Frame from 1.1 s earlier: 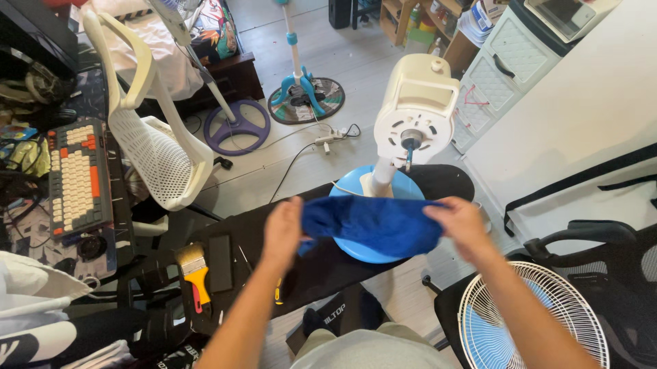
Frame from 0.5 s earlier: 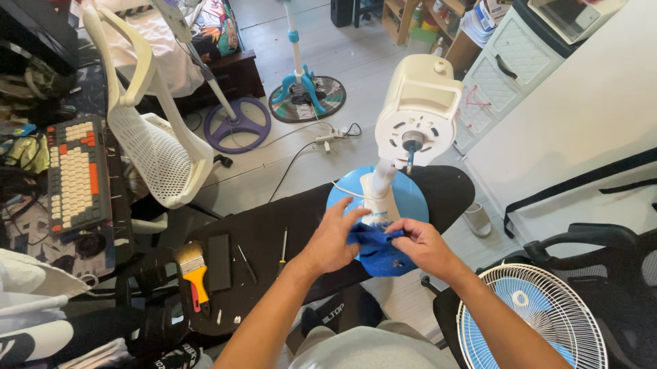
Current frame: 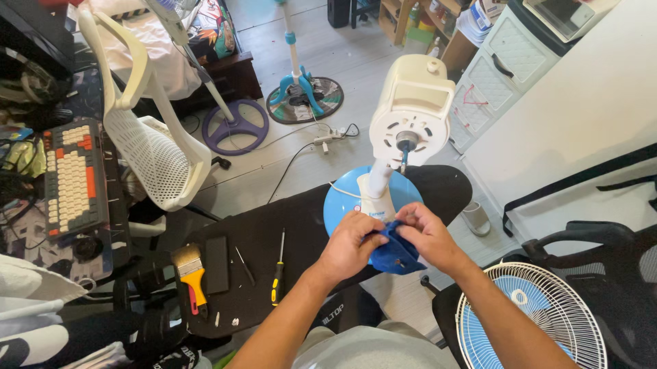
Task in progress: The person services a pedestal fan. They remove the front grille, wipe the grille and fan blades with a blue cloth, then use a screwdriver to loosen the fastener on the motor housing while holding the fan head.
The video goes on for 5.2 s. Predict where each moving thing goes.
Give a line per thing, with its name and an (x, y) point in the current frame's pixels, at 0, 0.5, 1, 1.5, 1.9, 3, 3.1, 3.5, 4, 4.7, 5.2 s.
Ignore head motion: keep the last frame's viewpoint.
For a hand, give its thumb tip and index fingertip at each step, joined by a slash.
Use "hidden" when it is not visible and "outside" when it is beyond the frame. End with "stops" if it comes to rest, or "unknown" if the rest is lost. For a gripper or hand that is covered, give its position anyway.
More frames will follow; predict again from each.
blue cloth: (395, 251) (381, 254) (381, 240) (372, 239) (374, 225) (330, 250) (308, 261) (215, 297) (143, 295) (153, 293) (153, 293)
yellow and black screwdriver: (278, 270) (278, 270) (278, 270) (278, 270) (278, 270) (278, 270) (278, 270) (278, 270) (278, 270) (283, 264) (357, 219)
left hand: (386, 243)/(383, 232) (387, 237)/(379, 226) (366, 262)/(361, 240) (343, 222)/(337, 195) (341, 260)/(346, 246) (310, 268)/(293, 253) (290, 283)/(276, 264) (207, 328)/(193, 319) (158, 325)/(139, 330) (296, 278)/(281, 268) (356, 237)/(341, 220)
right hand: (402, 230)/(400, 220) (391, 243)/(388, 209) (405, 234)/(401, 201) (412, 216)/(411, 206) (415, 247)/(411, 238) (355, 230)/(367, 222) (333, 235)/(345, 225) (232, 267)/(236, 256) (164, 267)/(154, 252) (356, 253)/(357, 238) (408, 164)/(456, 118)

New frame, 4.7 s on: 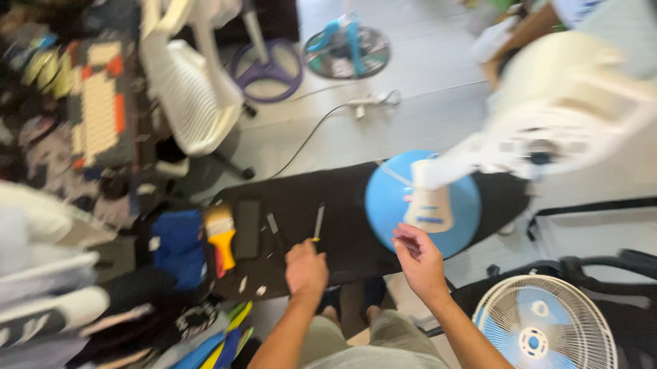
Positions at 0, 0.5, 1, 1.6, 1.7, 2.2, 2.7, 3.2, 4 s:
yellow and black screwdriver: (315, 238) (435, 224) (479, 215) (480, 217) (484, 217) (487, 220) (494, 218) (511, 216) (491, 208)
left hand: (325, 254)/(310, 241) (424, 241)/(408, 218) (461, 233)/(453, 207) (459, 235)/(453, 210) (464, 235)/(458, 210) (469, 240)/(460, 216) (477, 236)/(465, 213) (475, 244)/(496, 217) (473, 221)/(463, 231)
right hand: (397, 244)/(400, 228) (507, 170)/(613, 134) (497, 158)/(548, 93) (489, 169)/(554, 100) (489, 166)/(553, 97) (486, 164)/(550, 91) (488, 162)/(549, 87) (494, 158)/(553, 93) (495, 155)/(557, 91)

